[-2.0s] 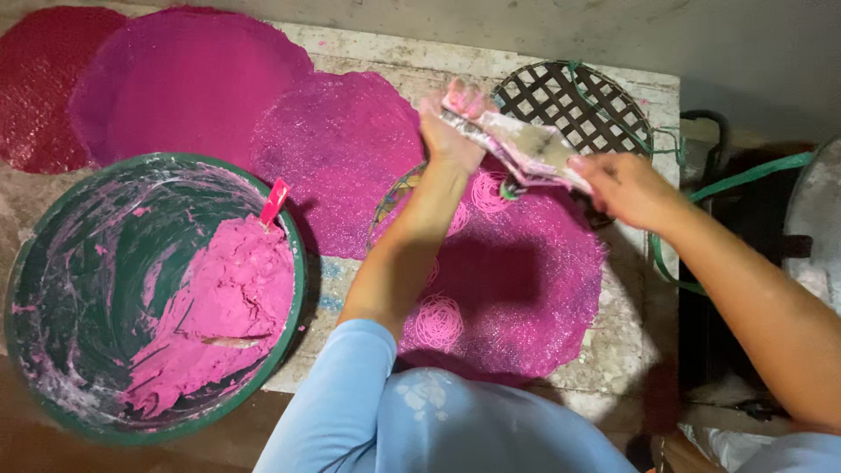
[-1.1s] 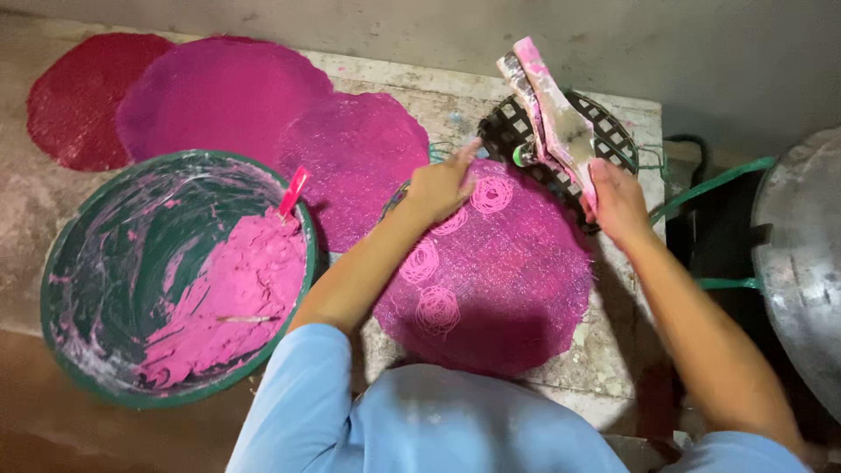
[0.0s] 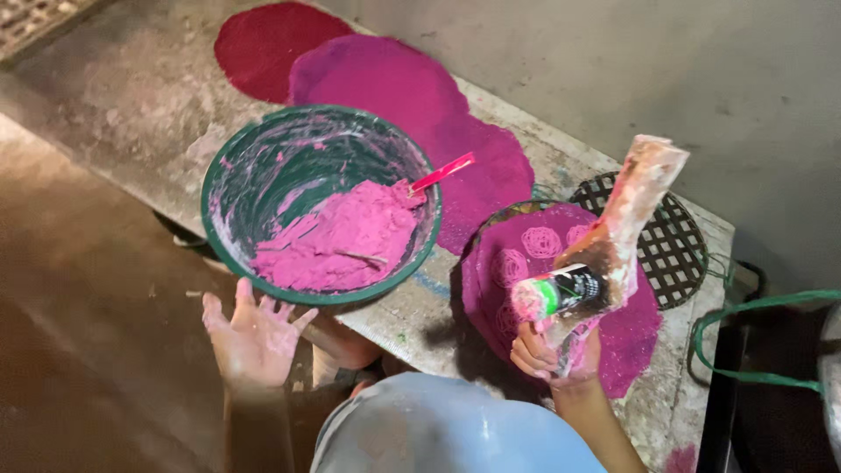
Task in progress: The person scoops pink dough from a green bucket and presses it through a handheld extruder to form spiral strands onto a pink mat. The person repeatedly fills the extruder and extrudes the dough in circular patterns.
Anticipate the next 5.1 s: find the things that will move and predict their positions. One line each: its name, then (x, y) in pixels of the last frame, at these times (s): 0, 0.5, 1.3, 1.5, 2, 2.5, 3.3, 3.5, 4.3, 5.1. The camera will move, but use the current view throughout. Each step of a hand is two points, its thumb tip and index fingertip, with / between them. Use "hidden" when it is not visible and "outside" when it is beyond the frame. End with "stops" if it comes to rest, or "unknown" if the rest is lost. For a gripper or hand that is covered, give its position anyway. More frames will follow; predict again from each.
wooden hand press extruder: (598, 269) (429, 308) (356, 283) (316, 223) (259, 202) (264, 204) (313, 232) (302, 212) (273, 166) (296, 214)
dough-covered flat spatula: (360, 258) (360, 258) (360, 258) (355, 250) (345, 233) (350, 265) (320, 233) (312, 226) (323, 231) (298, 220)
left hand: (201, 293)/(255, 258) (423, 329)/(441, 260) (291, 304)/(310, 294) (297, 282)/(322, 283) (281, 231)/(276, 223) (292, 238)/(284, 225) (330, 257)/(336, 219) (298, 248)/(306, 236) (296, 186)/(245, 131) (310, 245)/(308, 215)
right hand: (598, 305)/(543, 330) (494, 356)/(489, 289) (473, 231)/(463, 205) (404, 146)/(378, 123) (372, 234)/(372, 226) (358, 273)/(365, 265) (346, 254)/(331, 240) (380, 245)/(364, 225) (363, 254)/(354, 239) (378, 222)/(365, 217)

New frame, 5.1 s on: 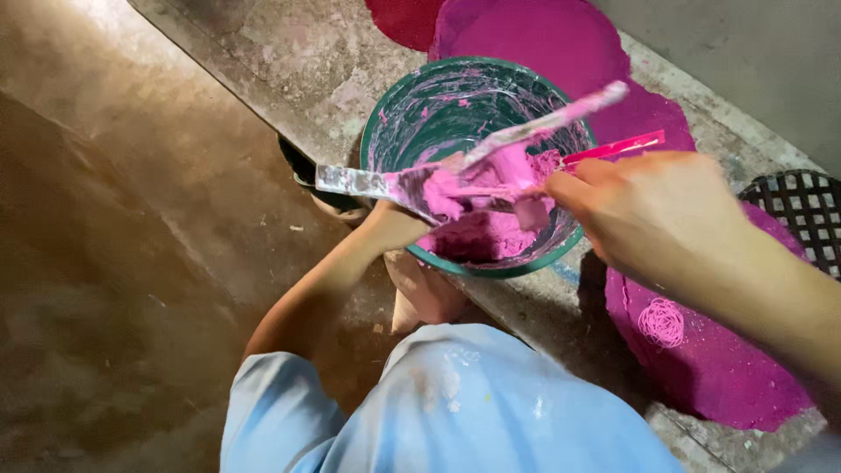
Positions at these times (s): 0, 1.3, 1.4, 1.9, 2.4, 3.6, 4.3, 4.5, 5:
wooden hand press extruder: (447, 177) (428, 117) (430, 116) (413, 99) (454, 130) (833, 400) outside outside outside
dough-covered flat spatula: (493, 193) (483, 162) (472, 165) (486, 167) (519, 245) stops
round pink mesh mat with dough spirals: (716, 322) (716, 322) (716, 322) (716, 322) (716, 322) (716, 322) (689, 292) (689, 292) (678, 320)
left hand: (456, 212)/(458, 179) (440, 148)/(403, 84) (435, 151)/(407, 88) (425, 148)/(404, 109) (455, 200)/(460, 176) (726, 366)/(759, 298) (603, 303)/(576, 261) (603, 307)/(573, 270) (582, 306)/(576, 278)
right hand: (583, 207)/(566, 198) (521, 205)/(507, 191) (519, 212)/(504, 180) (524, 209)/(509, 188) (551, 209)/(586, 146) outside/(770, 422) outside/(831, 421) outside/(820, 422) outside/(792, 423)

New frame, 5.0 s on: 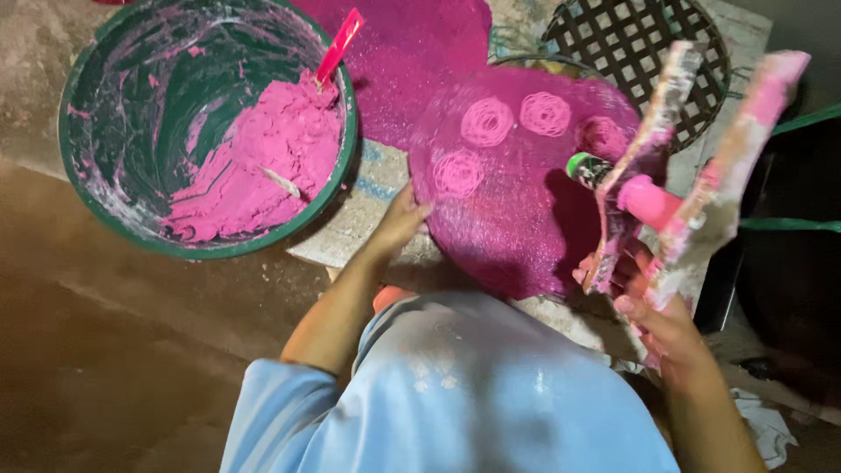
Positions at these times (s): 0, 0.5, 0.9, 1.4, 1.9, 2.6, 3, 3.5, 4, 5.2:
wooden hand press extruder: (650, 204) (534, 241) (525, 185) (511, 180) (526, 173) (546, 182) (560, 155) (543, 140) (560, 140) (602, 159)
left hand: (432, 204)/(426, 177) (419, 148)/(480, 89) (414, 103)/(433, 79) (409, 83)/(425, 78) (425, 86)/(460, 105) (454, 146)/(461, 108) (464, 63)/(486, 59) (455, 53)/(469, 50) (487, 55)/(529, 68) (523, 69)/(533, 80)
right hand: (618, 305)/(607, 242) (612, 267)/(572, 283) (592, 211)/(572, 243) (573, 209)/(554, 242) (597, 202)/(567, 229) (620, 225)/(571, 249) (625, 177)/(591, 210) (607, 164)/(587, 203) (622, 164)/(604, 199) (655, 187)/(638, 227)

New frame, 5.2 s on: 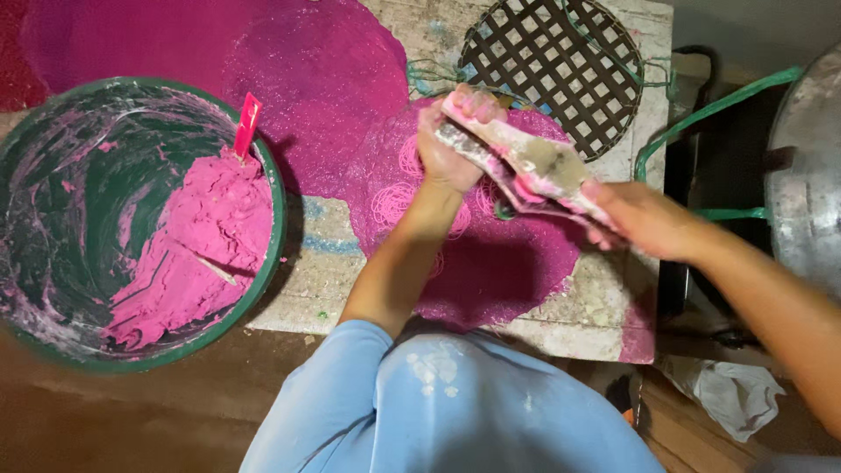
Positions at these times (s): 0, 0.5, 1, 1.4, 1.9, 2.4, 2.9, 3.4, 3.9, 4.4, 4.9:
wooden hand press extruder: (536, 168) (541, 157) (544, 139) (568, 202) (580, 195) (593, 189) (595, 167) (550, 219) (509, 215) (519, 204) (530, 198)
left hand: (441, 96)/(452, 106) (447, 80)/(463, 93) (486, 111)/(510, 126) (467, 96)/(519, 96) (494, 103)/(509, 130) (509, 95)/(522, 121) (543, 140)/(558, 153) (456, 134)/(491, 122) (412, 145)/(418, 171) (423, 131)/(431, 160) (476, 209)/(474, 213)
right hand: (592, 186)/(587, 225) (599, 177)/(598, 210) (597, 159)/(583, 187) (627, 219)/(603, 259) (633, 221)/(620, 245) (649, 213)/(643, 232) (654, 195)/(646, 225) (608, 240)/(585, 258) (560, 230)/(563, 239) (575, 219)/(578, 233) (590, 223)/(588, 249)

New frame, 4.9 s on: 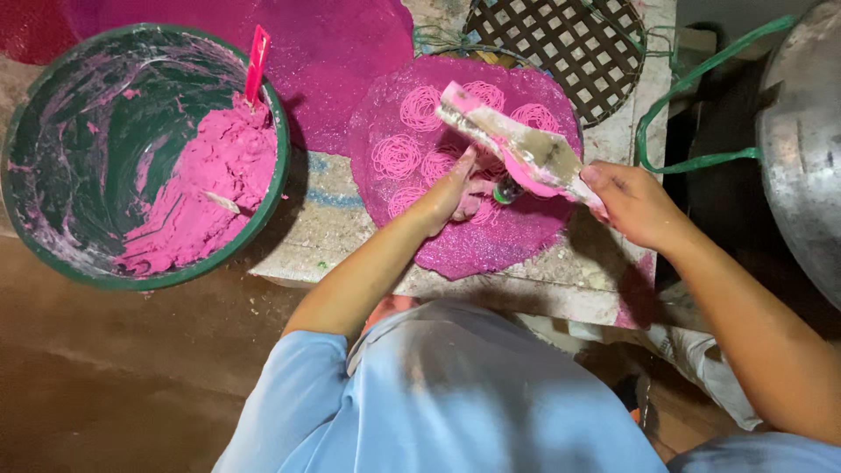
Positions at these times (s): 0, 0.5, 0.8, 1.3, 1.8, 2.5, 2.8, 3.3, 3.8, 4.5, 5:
wooden hand press extruder: (531, 152) (515, 127) (333, 223) (213, 332) (101, 157) outside (3, 100) (34, 93) (16, 109) (16, 127) (64, 164)
dough-covered flat spatula: (222, 201) (222, 201) (222, 201) (222, 201) (222, 201) (212, 150) (215, 134) (171, 95) (169, 131) (202, 172) (255, 168)
left hand: (479, 168)/(477, 174) (458, 183)/(458, 136) (395, 244)/(408, 190) (188, 380)/(234, 337) (158, 228)/(186, 210) (40, 148)/outside (53, 139)/outside (68, 133)/(41, 109) (73, 145)/(45, 126) (55, 149)/(24, 131) (84, 176)/(49, 154)
right hand: (588, 174)/(587, 203) (570, 149)/(571, 178) (412, 222)/(414, 110) (309, 288)/(339, 263) (80, 11)/outside (282, 135)/(277, 143) (283, 138)/(277, 134) (260, 112)/(250, 108) (251, 119)/(249, 109) (226, 152)/(215, 147) (280, 160)/(280, 151)

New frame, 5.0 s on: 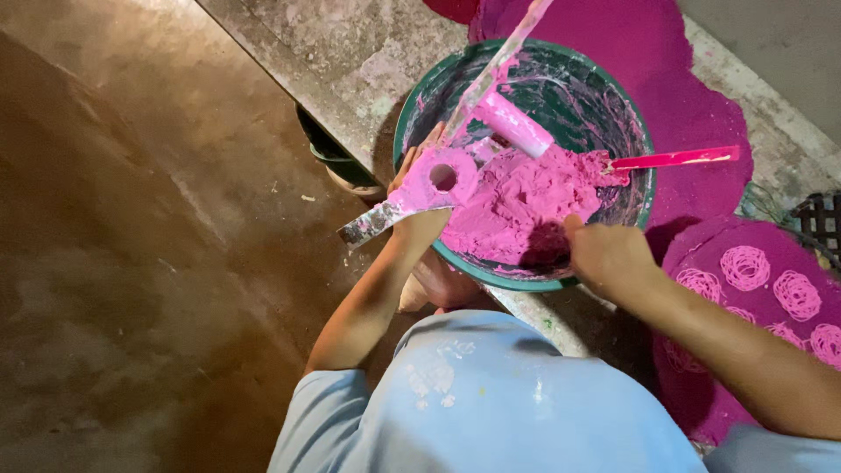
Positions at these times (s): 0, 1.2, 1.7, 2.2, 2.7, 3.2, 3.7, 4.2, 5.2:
wooden hand press extruder: (453, 151) (496, 178) (469, 110) (480, 108) (499, 138) (488, 156) (495, 159) (482, 128) (462, 50)
dough-covered flat spatula: (559, 234) (537, 224) (518, 198) (525, 179) (545, 171) (544, 191) (550, 193) (544, 143) (536, 161)
left hand: (456, 167)/(452, 138) (486, 208)/(491, 184) (477, 139)/(466, 104) (486, 144)/(463, 78) (495, 160)/(486, 94) (479, 198)/(482, 155) (492, 190)/(490, 128) (486, 159)/(475, 111) (470, 97)/(469, 78)
right hand: (579, 239)/(577, 229) (615, 259)/(581, 227) (561, 241)/(544, 216) (553, 220)/(541, 196) (594, 184)/(597, 181) (631, 214)/(606, 194) (637, 222)/(622, 200) (605, 212)/(605, 175) (557, 214)/(549, 193)

